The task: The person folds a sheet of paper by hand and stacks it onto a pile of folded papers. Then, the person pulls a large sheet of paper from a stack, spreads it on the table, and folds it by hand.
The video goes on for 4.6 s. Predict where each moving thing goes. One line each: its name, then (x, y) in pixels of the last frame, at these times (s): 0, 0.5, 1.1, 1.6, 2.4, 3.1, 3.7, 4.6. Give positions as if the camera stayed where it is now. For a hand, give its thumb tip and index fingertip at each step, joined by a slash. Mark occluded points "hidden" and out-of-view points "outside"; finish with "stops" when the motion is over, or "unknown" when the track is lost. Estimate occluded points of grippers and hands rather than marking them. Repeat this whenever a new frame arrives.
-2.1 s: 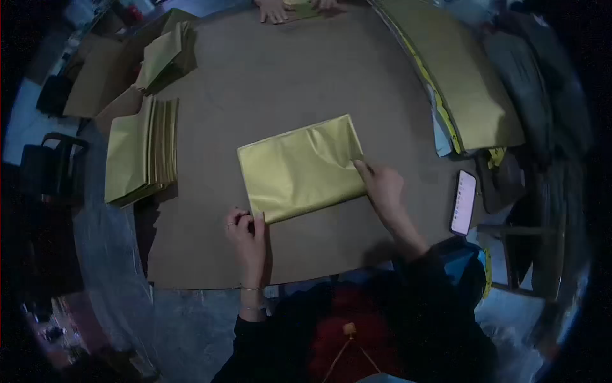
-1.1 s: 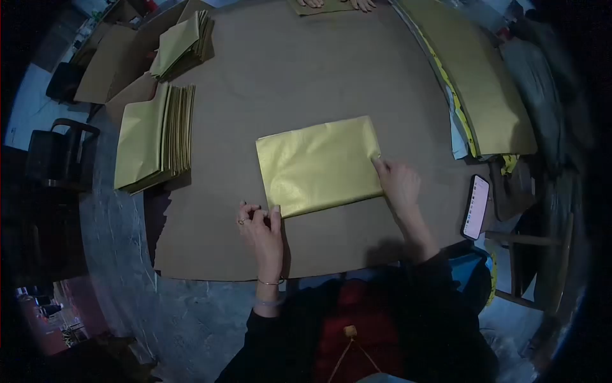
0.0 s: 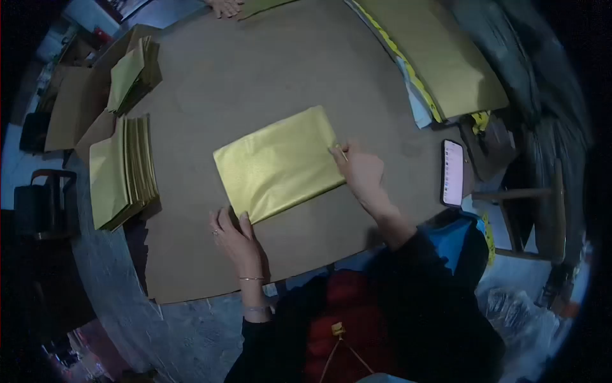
small folded gold paper: (279, 165) (285, 159) (290, 159) (284, 161) (281, 164) stops
left hand: (244, 216)/(228, 209) (255, 212)/(243, 197) (246, 209)/(241, 197) (254, 211)/(244, 198) (308, 162)/(303, 139) (258, 157)/(231, 145) (254, 158)/(230, 146) (264, 210)/(242, 187)
right hand: (332, 151)/(348, 152) (330, 151)/(345, 148) (228, 216)/(222, 184) (307, 162)/(309, 134) (313, 145)/(314, 122) (315, 144)/(314, 121) (296, 139)/(292, 116) (311, 129)/(309, 106)

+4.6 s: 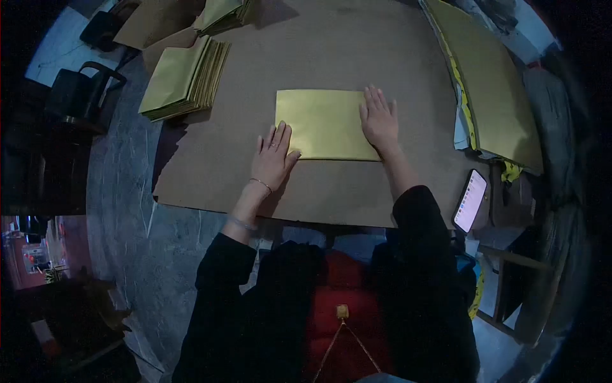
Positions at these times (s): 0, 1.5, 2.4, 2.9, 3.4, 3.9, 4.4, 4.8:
small folded gold paper: (327, 124) (326, 125) (332, 122) (330, 112) (311, 131) (313, 132) (196, 57) (184, 75)
left hand: (297, 154)/(286, 127) (349, 131)/(348, 109) (287, 96)/(285, 91) (256, 86)/(262, 87) (256, 154)/(280, 153) (279, 167)/(281, 160) (160, 98)/(163, 88) (154, 104)/(152, 102)
right hand: (364, 107)/(369, 89) (364, 116)/(370, 96) (352, 162)/(347, 136) (351, 140)/(350, 126) (348, 132)/(340, 136) (347, 138)/(339, 139) (358, 160)/(351, 156) (353, 163)/(344, 160)

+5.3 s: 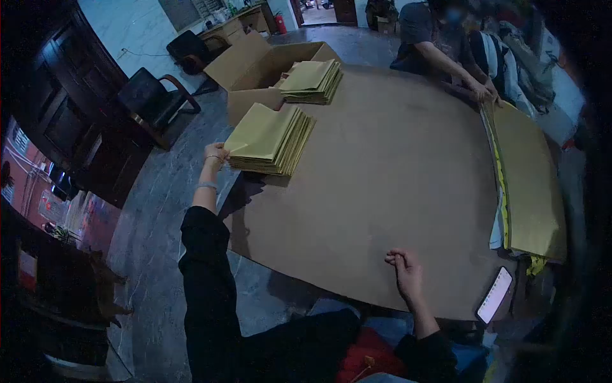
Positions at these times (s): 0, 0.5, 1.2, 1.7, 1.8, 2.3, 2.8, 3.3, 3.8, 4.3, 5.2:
large gold paper sheet: hidden hidden hidden hidden hidden hidden (546, 213) (546, 213) (546, 213) (546, 213) (543, 174)
left hand: (226, 150)/(228, 145) (249, 140)/(239, 120) (351, 185)/(340, 164) stops
right hand: (397, 257)/(392, 253) (398, 255)/(392, 253) (397, 257)/(391, 252) (434, 282)/(435, 275) (448, 294)/(450, 287) (504, 316)/(508, 314) (475, 304)/(505, 305) (497, 297)/(515, 294) (514, 251)/(520, 238) (517, 246)/(518, 242) (519, 245)/(531, 229)

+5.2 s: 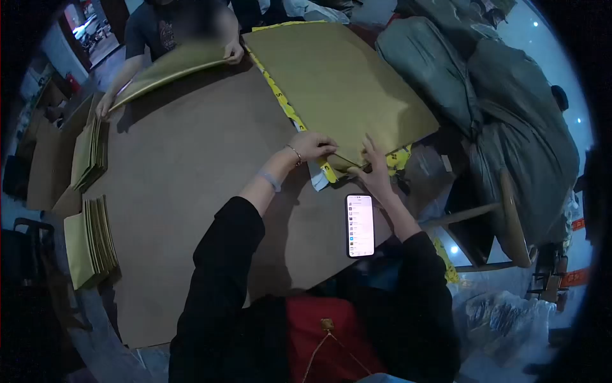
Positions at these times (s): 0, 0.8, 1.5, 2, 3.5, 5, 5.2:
large gold paper sheet: (335, 81) (340, 86) (336, 87) (335, 89) (341, 92) (347, 100) (348, 100)
left hand: (334, 151)/(333, 146) (335, 149)/(332, 147) (333, 148)/(333, 142) (335, 146)/(334, 142) (339, 135)/(331, 135) stops
right hand: (352, 168)/(357, 144) (350, 166)/(354, 162) (352, 159)/(360, 136) (351, 166)/(353, 156) (377, 148)/(376, 143) (362, 248)/(395, 228) (376, 237)/(407, 224)

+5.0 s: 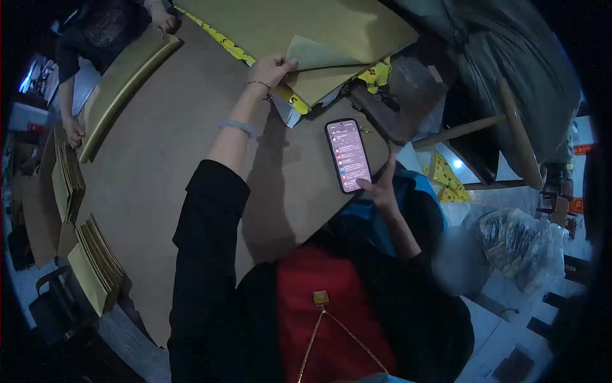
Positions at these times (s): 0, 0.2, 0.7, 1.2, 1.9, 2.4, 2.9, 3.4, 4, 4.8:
large gold paper sheet: (296, 21) (296, 21) (296, 19) (297, 18) (302, 27) outside (142, 132) (188, 215) (207, 215) (198, 204)
left hand: (296, 64)/(288, 70) (296, 63)/(289, 66) (296, 64)/(286, 70) (296, 61)/(288, 69) outside (107, 96)/(109, 92) (83, 209)/(84, 200) (102, 246)/(102, 238) (121, 273)/(120, 265) (117, 277)/(120, 278)
right hand: (357, 180)/(391, 150) (369, 166)/(402, 144) (359, 102)/(352, 87) (324, 105)/(313, 82) (365, 59)/(380, 40) (359, 3)/outside outside (227, 104)/(217, 73) (221, 147)/(222, 100) (240, 141)/(235, 135)

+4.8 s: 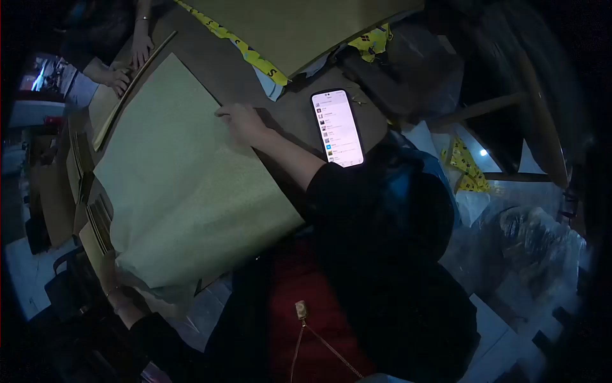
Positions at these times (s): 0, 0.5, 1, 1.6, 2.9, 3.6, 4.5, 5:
large gold paper sheet: (186, 182) (193, 176) (192, 177) (192, 180) (178, 221) (196, 212) (196, 210) (182, 193)
left hand: (116, 251)/(120, 252) (136, 244)/(139, 238) (133, 245)/(141, 240) (150, 276)/(151, 269) (162, 302)/(162, 283) (167, 302)/(166, 296) (150, 287)/(158, 282) (130, 261)/(127, 252)
right hand: (222, 119)/(218, 113) (357, 150)/(353, 139) (323, 205)/(323, 194) (290, 233)/(289, 228) (323, 274)/(297, 244) (323, 237)/(303, 230) (294, 209)/(295, 205) (226, 130)/(235, 135)

